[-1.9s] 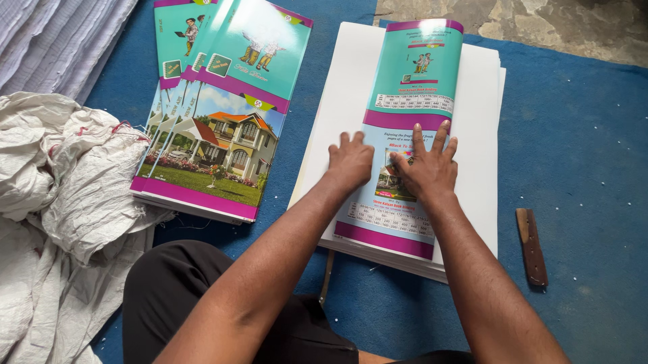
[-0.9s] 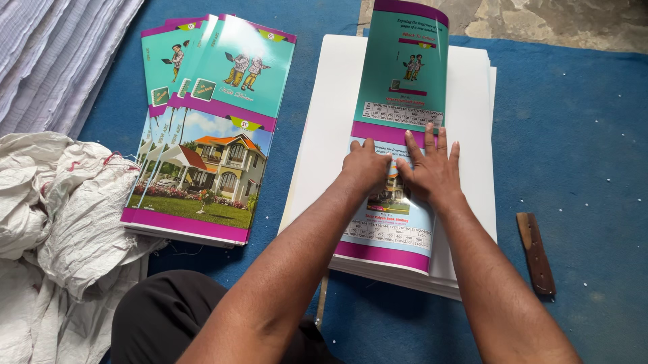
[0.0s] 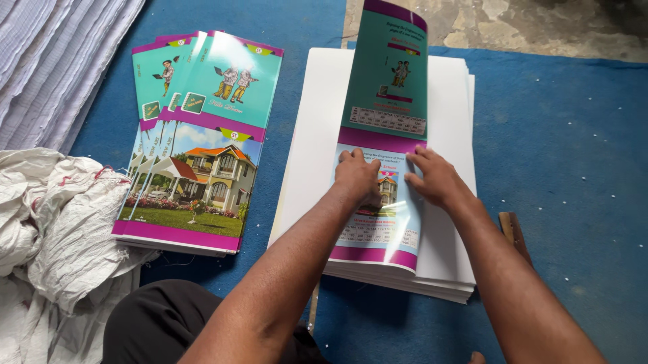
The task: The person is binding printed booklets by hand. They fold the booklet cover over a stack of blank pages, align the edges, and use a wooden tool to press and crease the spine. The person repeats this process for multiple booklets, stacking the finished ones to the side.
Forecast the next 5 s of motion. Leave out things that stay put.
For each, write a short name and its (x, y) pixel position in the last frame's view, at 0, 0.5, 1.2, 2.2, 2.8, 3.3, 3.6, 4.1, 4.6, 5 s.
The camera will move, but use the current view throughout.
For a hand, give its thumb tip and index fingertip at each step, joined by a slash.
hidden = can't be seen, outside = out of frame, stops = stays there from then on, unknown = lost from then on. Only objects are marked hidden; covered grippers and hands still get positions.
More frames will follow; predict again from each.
flat brown wooden creasing tool: (516, 245) (516, 245) (519, 249) (430, 197) (426, 159) (427, 127) (426, 111) (427, 86) (427, 67) (426, 63)
right hand: (406, 175)/(408, 152) (489, 218)/(514, 192) (506, 252)/(526, 250) (430, 203)/(419, 182) (432, 165)/(422, 145) (434, 136)/(424, 117) (433, 121)/(426, 102) (431, 98)/(430, 79) (430, 80)/(434, 61) (427, 79)/(433, 61)

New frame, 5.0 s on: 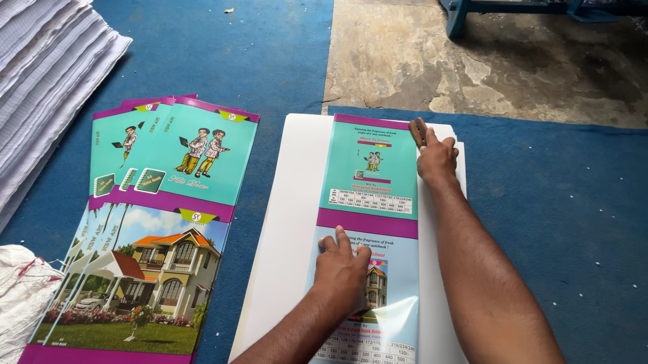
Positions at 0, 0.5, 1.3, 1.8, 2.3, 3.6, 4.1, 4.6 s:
teal and purple covered booklet: (368, 227) (367, 227) (369, 232) (372, 234) (373, 234) (369, 248) (356, 250) (354, 259)
flat brown wooden creasing tool: (423, 141) (418, 170) (424, 243) (430, 315) outside outside outside outside
left hand: (360, 306)/(359, 246) (364, 306)/(359, 245) (369, 307)/(362, 246) (374, 305)/(365, 240) (373, 298)/(362, 241) (417, 347)/(393, 286) (391, 330)/(366, 298) (367, 316)/(360, 315)
right hand: (423, 147)/(429, 128) (417, 173)/(416, 153) (422, 241)/(411, 218) (429, 302)/(409, 278) (434, 358)/(410, 336) (525, 358)/(528, 342) (489, 320)/(517, 302) (457, 336)/(482, 324)

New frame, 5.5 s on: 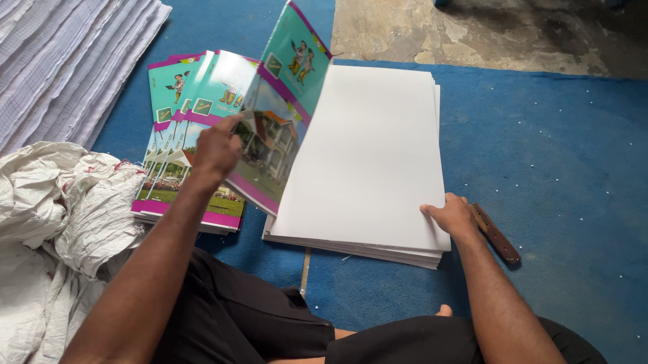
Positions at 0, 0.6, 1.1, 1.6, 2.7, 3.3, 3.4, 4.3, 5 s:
teal and purple covered booklet: (280, 109) (232, 126) (223, 132) (222, 124) stops
teal and purple covered booklet: (362, 154) (362, 154) (362, 154) (364, 149) (387, 156) (391, 154) (389, 153) (390, 134) (380, 129)
left hand: (232, 138)/(240, 113) (177, 157)/(184, 144) (174, 175)/(166, 157) (241, 167)/(240, 158) (307, 199)/(301, 183) (329, 199)/(321, 181) (333, 198)/(322, 181) (344, 176)/(349, 183) (345, 171)/(348, 174)
right hand: (422, 209)/(438, 205) (422, 209)/(442, 201) (425, 209)/(442, 206) (425, 200)/(448, 192) (464, 188)/(471, 179) (443, 164)/(457, 155) (427, 165)/(445, 155) (367, 184)/(376, 161) (376, 152)/(386, 128)

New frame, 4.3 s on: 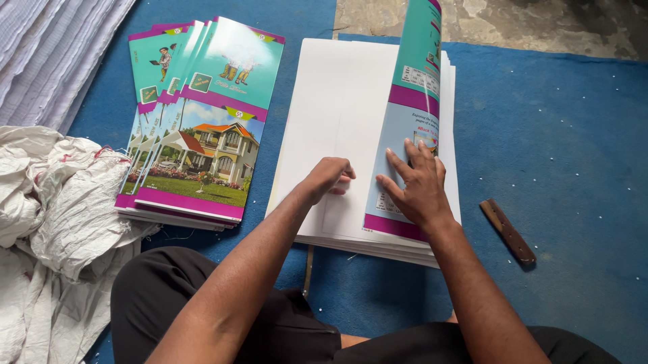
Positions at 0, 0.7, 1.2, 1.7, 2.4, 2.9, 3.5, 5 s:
teal and purple covered booklet: (402, 123) (390, 117) (391, 122) (388, 124) stops
left hand: (351, 169)/(355, 176) (353, 163)/(356, 167) (346, 164)/(336, 158) (335, 162)/(333, 156) (332, 164)/(333, 159) (332, 165)/(333, 159) (329, 164)/(333, 161) (363, 185)/(358, 154)
right hand: (377, 180)/(388, 154) (389, 144)/(400, 118) (383, 148)/(403, 118) (377, 152)/(395, 120) (373, 152)/(392, 122) stops

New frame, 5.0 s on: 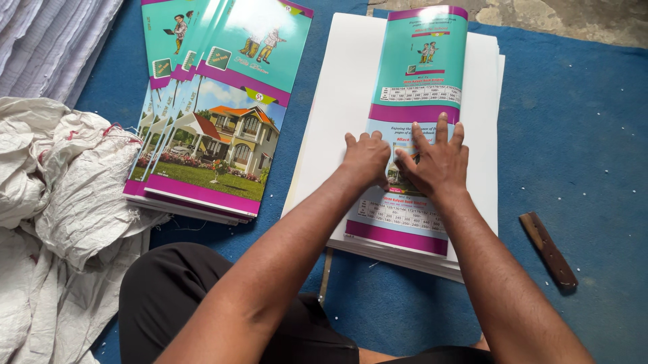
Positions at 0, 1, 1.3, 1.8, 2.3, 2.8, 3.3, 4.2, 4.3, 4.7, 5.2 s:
flat brown wooden creasing tool: (548, 251) (548, 251) (548, 251) (548, 251) (544, 240) (517, 182) (448, 180) (452, 104) (453, 96) (453, 71) (460, 46)
left hand: (383, 190)/(380, 156) (378, 187)/(391, 137) (378, 189)/(392, 136) (376, 190)/(390, 138) (372, 191)/(386, 142) (372, 189)/(387, 140) (373, 188)/(387, 139) (372, 180)/(389, 135) (373, 179)/(389, 136) (384, 166)/(386, 135) (381, 167)/(384, 135)
right hand: (399, 152)/(416, 125) (402, 146)/(418, 120) (403, 146)/(420, 119) (504, 175)/(510, 160) (532, 245)/(543, 228) (506, 185)/(505, 169) (442, 188)/(431, 166) (452, 115)/(446, 94) (453, 107)/(449, 86) (452, 83)/(454, 64) (458, 59)/(469, 39)

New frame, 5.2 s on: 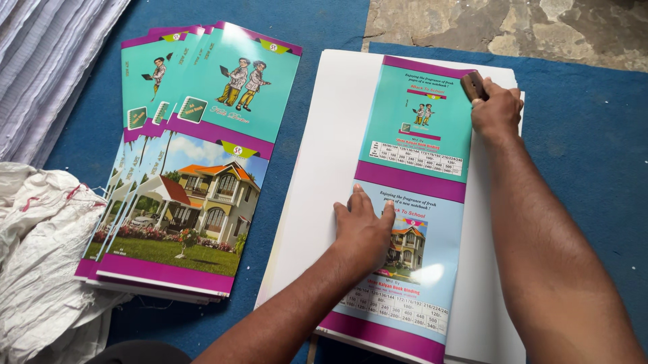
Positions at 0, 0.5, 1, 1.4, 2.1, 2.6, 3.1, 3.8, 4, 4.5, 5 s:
teal and purple covered booklet: (408, 190) (406, 190) (402, 191) (405, 189) (403, 190) (404, 191) (404, 190) (413, 200) (411, 206) (403, 202) (347, 177)
flat brown wooden creasing tool: (479, 96) (478, 96) (462, 134) (463, 167) (456, 258) (455, 322) outside (569, 336) (589, 352) outside outside
left hand: (384, 243)/(387, 201) (382, 245)/(385, 202) (369, 245)/(384, 198) (370, 259)/(389, 198) (374, 242)/(388, 200) (369, 255)/(389, 199) (370, 254)/(387, 201) (396, 265)/(403, 244) (454, 301)/(427, 247) (434, 302)/(419, 242) (366, 239)/(356, 239)
right hand: (476, 103)/(488, 80) (472, 102)/(483, 80) (455, 141)/(457, 117) (455, 169)/(453, 144) (450, 251)/(438, 224) (450, 303)/(430, 285) (458, 347)/(433, 329) (548, 305)/(545, 287) (570, 315)/(569, 305) (488, 296)/(517, 278) (486, 304)/(513, 288)

